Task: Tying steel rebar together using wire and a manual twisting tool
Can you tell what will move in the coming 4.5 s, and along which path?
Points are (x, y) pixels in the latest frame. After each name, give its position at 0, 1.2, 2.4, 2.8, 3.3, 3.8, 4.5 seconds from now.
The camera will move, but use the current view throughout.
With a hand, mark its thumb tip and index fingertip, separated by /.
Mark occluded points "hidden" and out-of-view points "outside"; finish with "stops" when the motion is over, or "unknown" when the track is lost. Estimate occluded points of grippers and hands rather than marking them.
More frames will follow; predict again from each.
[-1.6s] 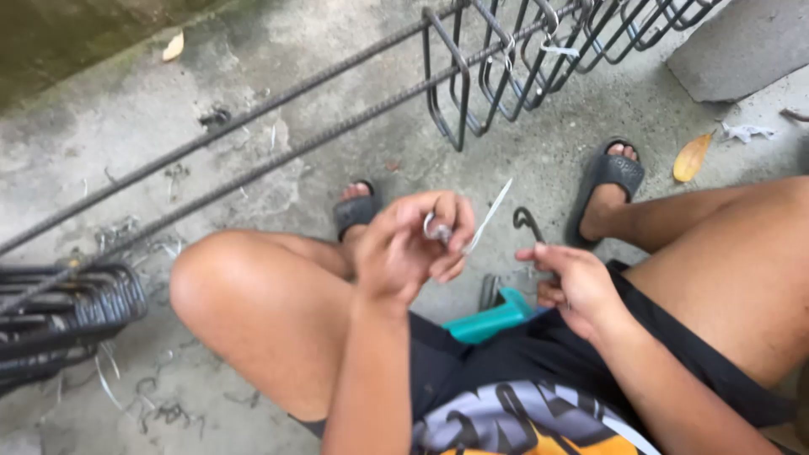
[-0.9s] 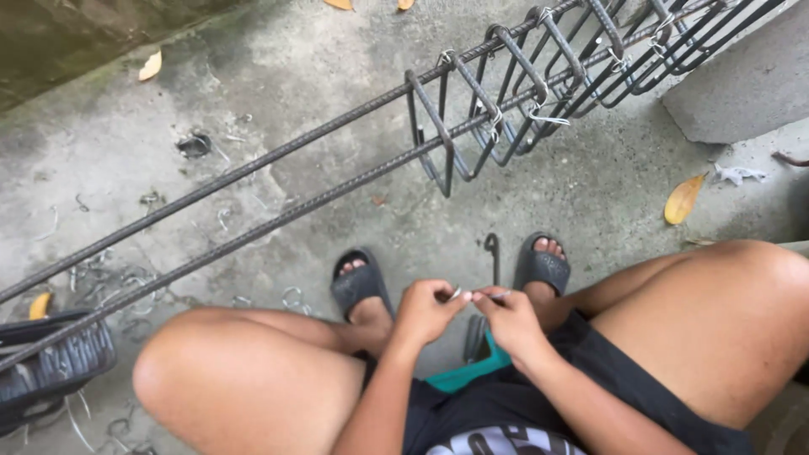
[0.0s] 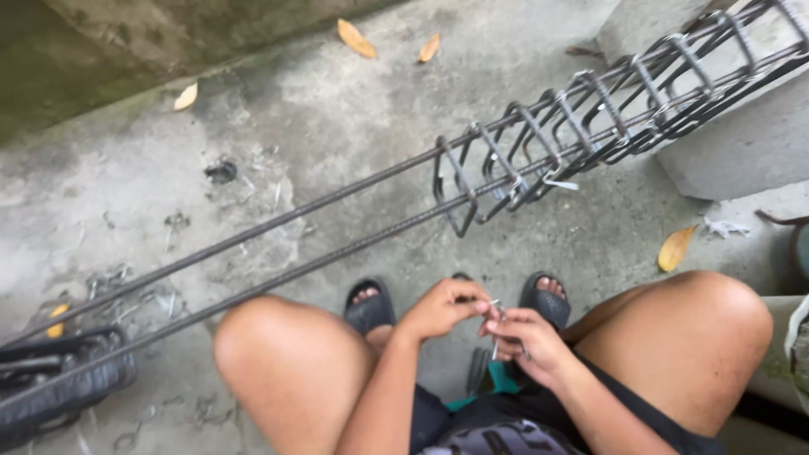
hooked steel twisting tool: (493, 316) (509, 327) (487, 316) (494, 343) (494, 327) (498, 323) (509, 299)
short silver tie wire: (494, 316) (503, 332) (500, 332) (493, 334) (496, 318) (499, 324) (505, 314)
left hand: (484, 310)/(492, 315) (486, 317)/(489, 308) (497, 325)/(495, 325) (485, 317)/(473, 313) (484, 306)/(466, 309) (488, 309)/(483, 312) (502, 311)/(483, 326)
right hand: (495, 327)/(491, 327) (500, 335)/(505, 342) (488, 361)/(485, 361) (480, 360)/(477, 366) (493, 341)/(488, 353) (495, 340)/(484, 346) (493, 329)/(487, 333)

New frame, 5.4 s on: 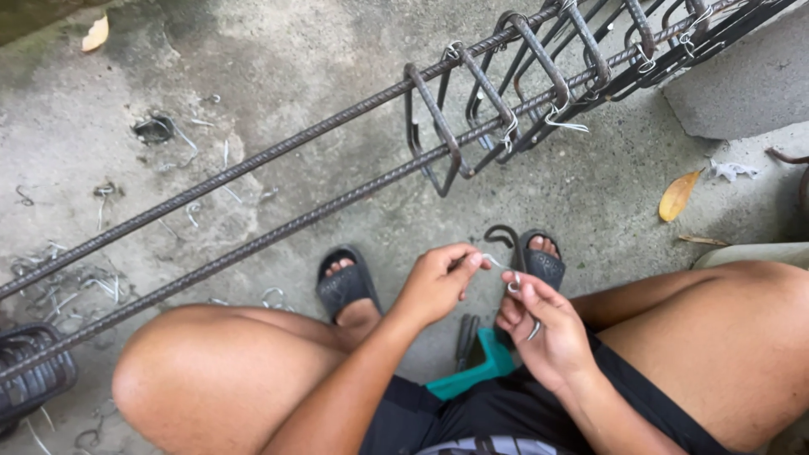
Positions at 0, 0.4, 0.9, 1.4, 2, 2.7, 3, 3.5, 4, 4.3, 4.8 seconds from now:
hooked steel twisting tool: (518, 260) (510, 295) (505, 289) (504, 287) (507, 269) (518, 279) (489, 275) (519, 273) (532, 266) (545, 255) (560, 256)
short silver tie wire: (509, 276) (513, 289) (507, 293) (500, 283) (480, 301) (477, 273) (462, 270) (471, 282) (491, 288) (497, 275) (518, 271)
left hand: (476, 261)/(486, 269) (490, 274)/(497, 282) (492, 274)/(476, 288) (484, 262)/(473, 295) (464, 289)/(439, 294) (491, 299)/(483, 285) (471, 281)/(478, 301) (466, 301)/(471, 311) (480, 312)/(484, 306) (469, 304)/(472, 307) (491, 280)/(502, 313)
right hand: (527, 287)/(508, 276) (533, 298)/(499, 296) (520, 294)/(517, 314) (518, 286)/(508, 301) (495, 312)/(495, 337) (502, 298)/(490, 323) (487, 300)/(476, 319) (505, 290)/(497, 286) (521, 277)/(508, 284) (538, 269)/(520, 272) (561, 267)/(546, 274)

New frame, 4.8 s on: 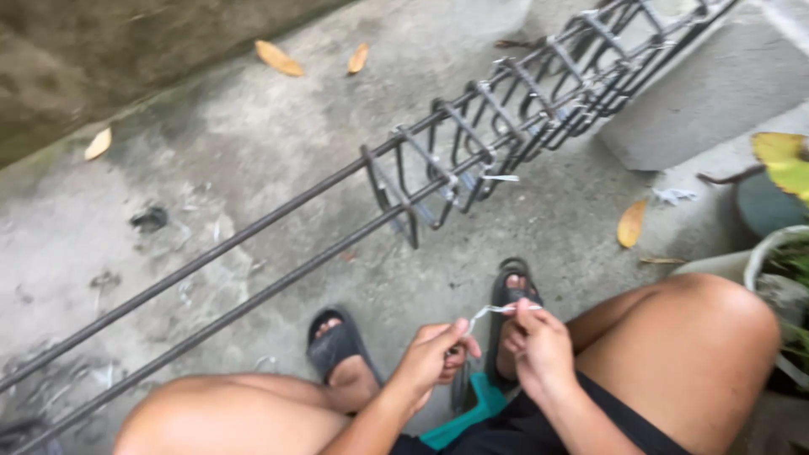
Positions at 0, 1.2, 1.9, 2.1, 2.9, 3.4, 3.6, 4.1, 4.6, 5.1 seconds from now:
hooked steel twisting tool: (522, 292) (473, 316) (480, 331) (484, 321) (470, 330) (446, 334) (444, 321) (452, 313) (442, 312) (439, 283)
short silver tie wire: (484, 311) (440, 315) hidden hidden hidden hidden hidden (403, 291) (401, 287) (404, 261)
left hand: (459, 322)/(472, 353) (417, 290)/(398, 281) (420, 317)/(418, 318) (412, 323)/(411, 323) (406, 310)/(403, 308) (399, 312)/(397, 309) (400, 307)/(400, 311) (386, 294)/(378, 293) (384, 302)/(383, 304) (404, 287)/(412, 294)
right hand: (525, 302)/(512, 311) (471, 341)/(474, 347) (487, 339)/(491, 315) (496, 341)/(500, 327) (496, 340)/(495, 362) (475, 368)/(476, 369) (466, 348)/(461, 356) (474, 345)/(469, 350) (469, 347)/(471, 354) (472, 311)/(480, 312)

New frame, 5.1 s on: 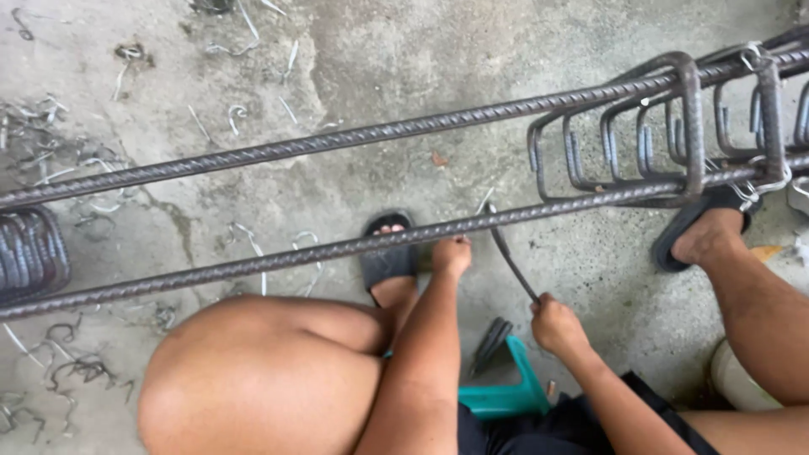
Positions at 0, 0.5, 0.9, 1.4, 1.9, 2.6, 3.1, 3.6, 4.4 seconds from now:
hooked steel twisting tool: (509, 258) (503, 241) (497, 248) (506, 242) (534, 233) (537, 253) (533, 265) (545, 253) (552, 263)
short silver tie wire: (478, 212) (479, 211) (479, 208) (481, 208) (474, 238) (486, 219) hidden hidden (496, 262)
left hand: (466, 240)/(469, 251) (464, 242)/(462, 247) (463, 241)/(461, 249) (458, 234)/(452, 242) (466, 235)/(460, 240) (484, 216)/(486, 221) (549, 275)/(527, 232) (541, 279)/(529, 272) (503, 272)/(508, 277)
right hand: (536, 307)/(541, 308) (529, 277)/(537, 280) (524, 286)/(532, 295) (533, 280)/(542, 286) (550, 268)/(547, 286) (538, 287)/(545, 286) (526, 281)/(518, 296) (528, 279)/(519, 282) (517, 281)/(522, 282)

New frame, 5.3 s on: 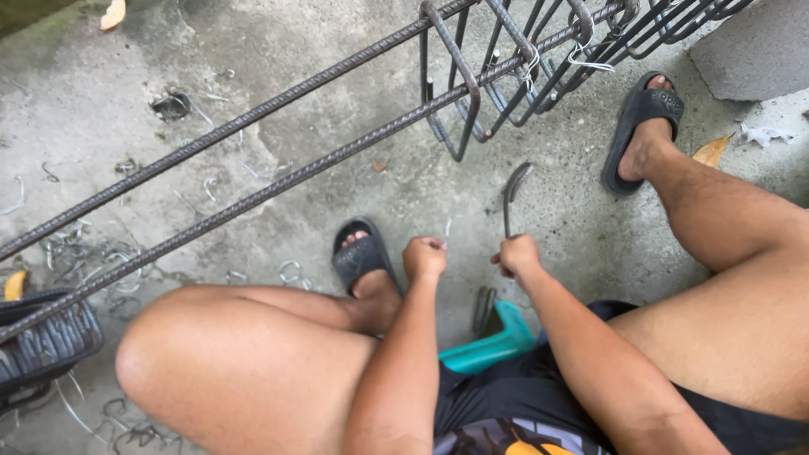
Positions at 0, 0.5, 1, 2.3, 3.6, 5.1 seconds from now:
hooked steel twisting tool: (507, 217) (510, 227) (508, 236) (490, 235) (490, 235) hidden
short silver tie wire: (446, 235) (439, 235) (447, 235) (491, 275) (462, 252) (436, 254)
left hand: (440, 249)/(442, 247) (436, 242)/(432, 242) (440, 245)/(443, 244) (477, 268)/(444, 280) (441, 258)/(435, 266) (407, 282)/(399, 286)
right hand: (507, 244)/(500, 252) (515, 248)/(510, 267) (511, 268)/(515, 280) (510, 275)/(516, 293) (475, 255)/(478, 262) unknown

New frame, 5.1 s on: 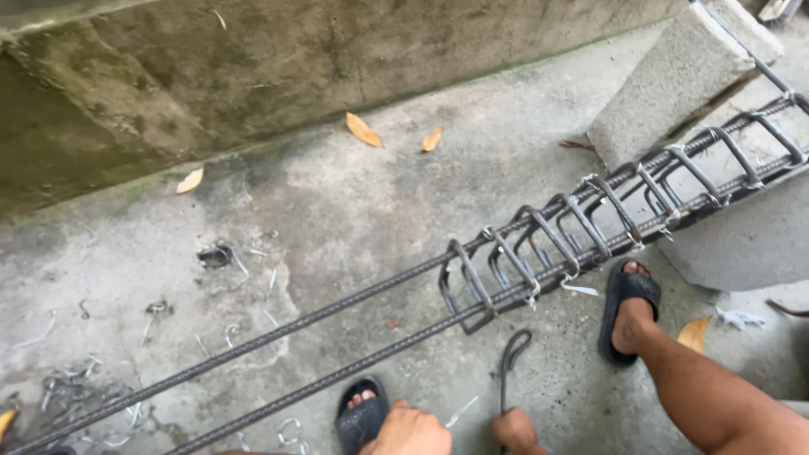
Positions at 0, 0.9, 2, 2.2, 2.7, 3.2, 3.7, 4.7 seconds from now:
hooked steel twisting tool: hidden (573, 320) (506, 266) (490, 272) (494, 271) (494, 267) (495, 261) (506, 276)
short silver tie wire: (458, 413) (473, 421) (467, 427) stops
left hand: (428, 445)/(418, 447) outside outside stops

